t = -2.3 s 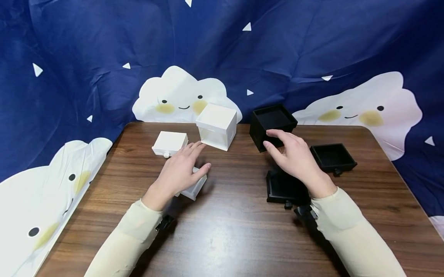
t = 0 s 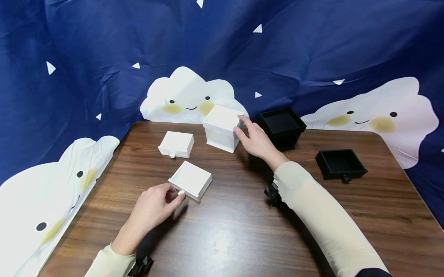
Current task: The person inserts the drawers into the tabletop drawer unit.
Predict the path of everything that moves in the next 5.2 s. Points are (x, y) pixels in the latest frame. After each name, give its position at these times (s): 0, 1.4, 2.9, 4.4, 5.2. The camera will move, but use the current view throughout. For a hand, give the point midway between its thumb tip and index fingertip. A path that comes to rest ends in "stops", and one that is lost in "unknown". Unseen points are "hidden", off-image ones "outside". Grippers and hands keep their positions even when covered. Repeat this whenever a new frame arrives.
small white drawer with knob: (190, 180) (188, 181) (199, 168) (209, 152) (213, 149)
left hand: (185, 195) (190, 197) (202, 182) (212, 164) (215, 160)

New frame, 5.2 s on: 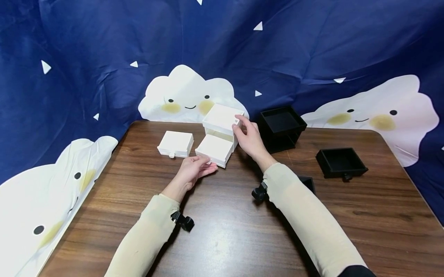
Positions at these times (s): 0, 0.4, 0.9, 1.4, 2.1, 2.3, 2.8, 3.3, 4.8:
small white drawer with knob: (214, 149) (214, 149) (215, 149) (216, 148) (217, 145) (216, 145) (218, 143) stops
left hand: (215, 159) (215, 159) (217, 160) (220, 159) (219, 154) (219, 153) (222, 149) stops

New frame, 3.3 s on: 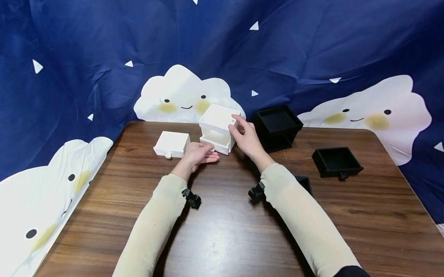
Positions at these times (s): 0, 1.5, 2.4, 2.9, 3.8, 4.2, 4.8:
left hand: (220, 148) (222, 149) (208, 157) (199, 159) (182, 157) (176, 157) (171, 156)

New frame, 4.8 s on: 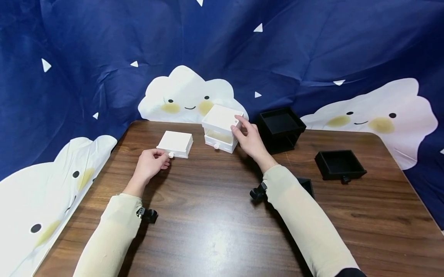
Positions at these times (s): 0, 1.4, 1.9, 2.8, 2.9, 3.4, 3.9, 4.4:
small white drawer with knob: (175, 143) (172, 144) (173, 146) (186, 146) (188, 146) (196, 146) (202, 145) (207, 143)
left hand: (173, 155) (175, 152) (175, 155) (187, 157) (189, 157) (196, 156) (203, 156) (208, 155)

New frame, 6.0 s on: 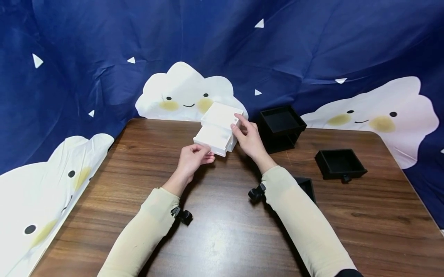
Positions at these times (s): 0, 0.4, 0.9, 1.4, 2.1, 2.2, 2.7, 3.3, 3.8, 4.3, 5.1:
left hand: (215, 150) (219, 146) (221, 141) (222, 138) (224, 136) (224, 136) (222, 138) (225, 147) (237, 150) (245, 150) (257, 150)
right hand: (238, 120) (239, 120) (239, 120) (239, 120) (238, 120) (238, 120) (239, 120) (244, 126) (249, 135) (258, 140) (274, 146)

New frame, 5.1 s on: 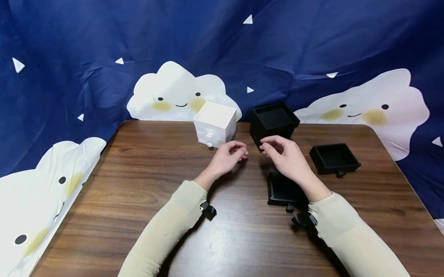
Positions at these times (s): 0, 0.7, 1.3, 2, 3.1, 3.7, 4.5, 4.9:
small black drawer with knob: (285, 189) (285, 189) (285, 189) (285, 189) (285, 189) (294, 186) (298, 182) (295, 179)
left hand: (251, 148) (257, 135) (261, 123) (264, 118) (269, 119) stops
right hand: (267, 143) (281, 155) (296, 166) (314, 180) (302, 209) (295, 207) (299, 198) (297, 195)

